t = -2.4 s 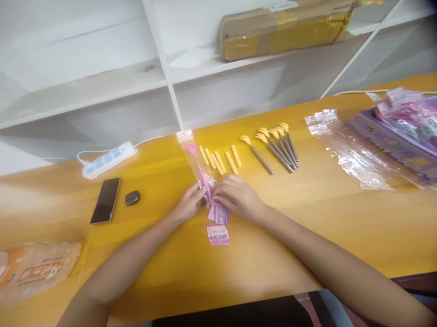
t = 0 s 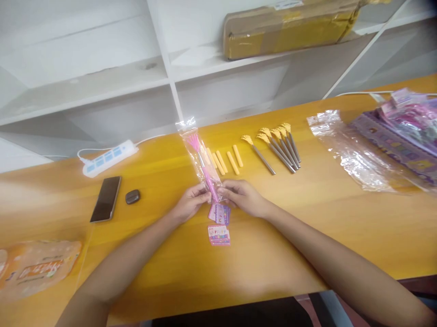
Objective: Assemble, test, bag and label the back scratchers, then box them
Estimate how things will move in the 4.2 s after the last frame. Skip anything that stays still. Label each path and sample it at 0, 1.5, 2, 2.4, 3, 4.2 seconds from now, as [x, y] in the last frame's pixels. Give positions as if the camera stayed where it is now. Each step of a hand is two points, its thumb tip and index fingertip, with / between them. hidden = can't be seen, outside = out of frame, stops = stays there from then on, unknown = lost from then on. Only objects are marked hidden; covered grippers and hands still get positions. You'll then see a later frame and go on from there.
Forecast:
pink back scratcher in clear bag: [203, 168] [196, 230] [212, 250] [218, 258] [218, 258] [217, 249]
small pink and purple label card: [223, 214] [222, 213] [224, 198] [225, 180] [222, 182] [214, 187]
left hand: [214, 195]/[218, 188] [183, 167]/[180, 176] [203, 183]/[202, 185] [207, 188]/[208, 180] [206, 188]/[212, 189] [200, 184]/[210, 182]
right hand: [218, 189]/[222, 199] [219, 214]/[223, 205] [222, 194]/[226, 193] [227, 176]/[230, 173] [227, 177]/[228, 176] [220, 187]/[221, 186]

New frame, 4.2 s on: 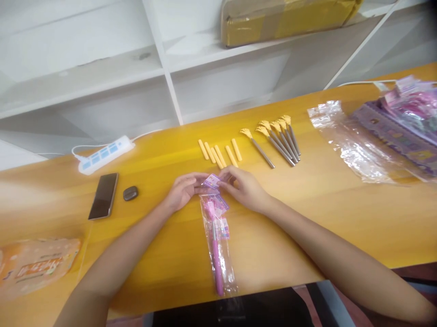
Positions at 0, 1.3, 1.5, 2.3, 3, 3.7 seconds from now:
small pink and purple label card: [212, 182] [208, 188] stops
left hand: [198, 179]/[208, 177] [203, 181]/[202, 174] [202, 181]/[201, 175] [202, 181]/[201, 175] [214, 195]/[213, 186] [213, 198]/[213, 187]
right hand: [218, 182]/[219, 181] [217, 191]/[210, 190] [217, 192]/[210, 190] [217, 188]/[214, 181] [221, 183]/[219, 186] [218, 191]/[219, 192]

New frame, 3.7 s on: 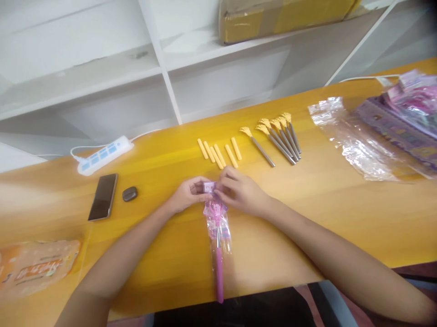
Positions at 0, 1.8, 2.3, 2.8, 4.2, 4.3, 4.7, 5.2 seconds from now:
pink back scratcher in clear bag: [218, 247] [207, 244] hidden hidden outside stops
small pink and purple label card: [210, 188] [189, 180] hidden hidden [418, 80] stops
telescopic metal back scratcher with yellow claw: [294, 134] [294, 134] [294, 134] [294, 134] [293, 133] [292, 134] [290, 112] [192, 141]
yellow handle grip: [203, 149] [203, 149] [203, 149] [203, 149] [203, 149] [203, 149] [203, 149] [206, 160]
left hand: [212, 198]/[213, 187] [196, 176]/[192, 174] [190, 173]/[193, 171] [193, 174]/[196, 172] [199, 178]/[201, 177] [199, 179]/[201, 178] stops
right hand: [217, 191]/[219, 192] [203, 234]/[210, 231] unknown

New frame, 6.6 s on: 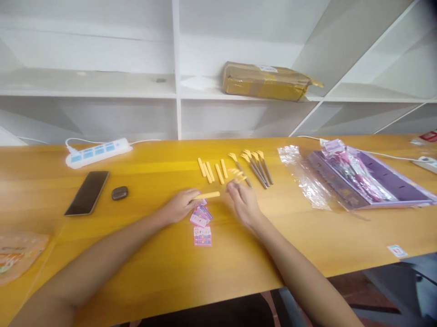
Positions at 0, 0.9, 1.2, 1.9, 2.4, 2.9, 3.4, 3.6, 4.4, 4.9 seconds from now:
telescopic metal back scratcher with yellow claw: [234, 183] [259, 177] [251, 179] [250, 182] [247, 182] [253, 182] [246, 182] [245, 183] [236, 187] [235, 187]
right hand: [228, 183]/[227, 193] [250, 168]/[236, 182] [248, 169]/[235, 183] [246, 174]/[233, 187] [241, 174]/[229, 187] [275, 161]/[259, 173] [266, 163]/[252, 178] [262, 165]/[249, 180] [250, 172]/[237, 188] [247, 172]/[234, 188]

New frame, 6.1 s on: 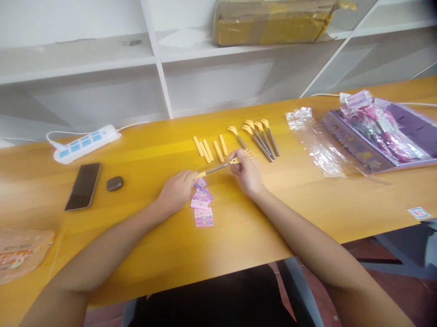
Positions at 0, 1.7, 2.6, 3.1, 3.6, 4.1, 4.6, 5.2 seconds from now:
telescopic metal back scratcher with yellow claw: [223, 166] [215, 172] [185, 128] [201, 90] [209, 95] [198, 99] [176, 143] [178, 145]
yellow handle grip: [199, 175] [190, 188] [144, 141] outside [30, 135] [35, 137] hidden hidden
left hand: [194, 180]/[197, 179] [205, 197]/[185, 200] [125, 146]/[134, 154] outside [25, 142]/[20, 149] [23, 142]/[26, 151] [131, 151]/[142, 162] [135, 148]/[144, 165]
right hand: [241, 147]/[231, 161] [237, 154]/[228, 161] [219, 117]/[203, 120] [328, 67]/[323, 67] [328, 75]/[330, 72] [313, 72]/[313, 75] [199, 138]/[188, 144] [209, 137]/[194, 144]

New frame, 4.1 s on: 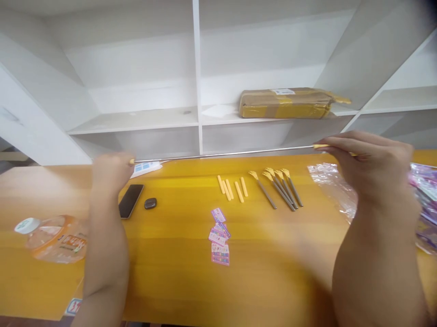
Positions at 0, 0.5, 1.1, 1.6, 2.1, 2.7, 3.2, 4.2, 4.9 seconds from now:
telescopic metal back scratcher with yellow claw: [229, 153] [209, 178] [211, 180] [208, 174] [219, 149] [229, 145] [222, 152] [208, 175] [215, 146]
yellow handle grip: [130, 163] hidden hidden hidden [102, 158] [115, 157] [154, 161] hidden [130, 153]
left hand: [124, 164]/[124, 170] [177, 179]/[181, 187] [181, 177]/[183, 190] [173, 178]/[178, 184] [105, 159]/[100, 163] [115, 159]/[111, 164] [148, 165]/[148, 171] [175, 176]/[180, 185] [126, 160]/[127, 164]
right hand: [317, 145]/[317, 146] [227, 178]/[218, 181] [234, 178]/[223, 182] [231, 171]/[227, 175] [336, 137]/[328, 138] [350, 133]/[335, 134] [294, 147]/[276, 146] [234, 179]/[217, 174] [304, 141]/[295, 144]

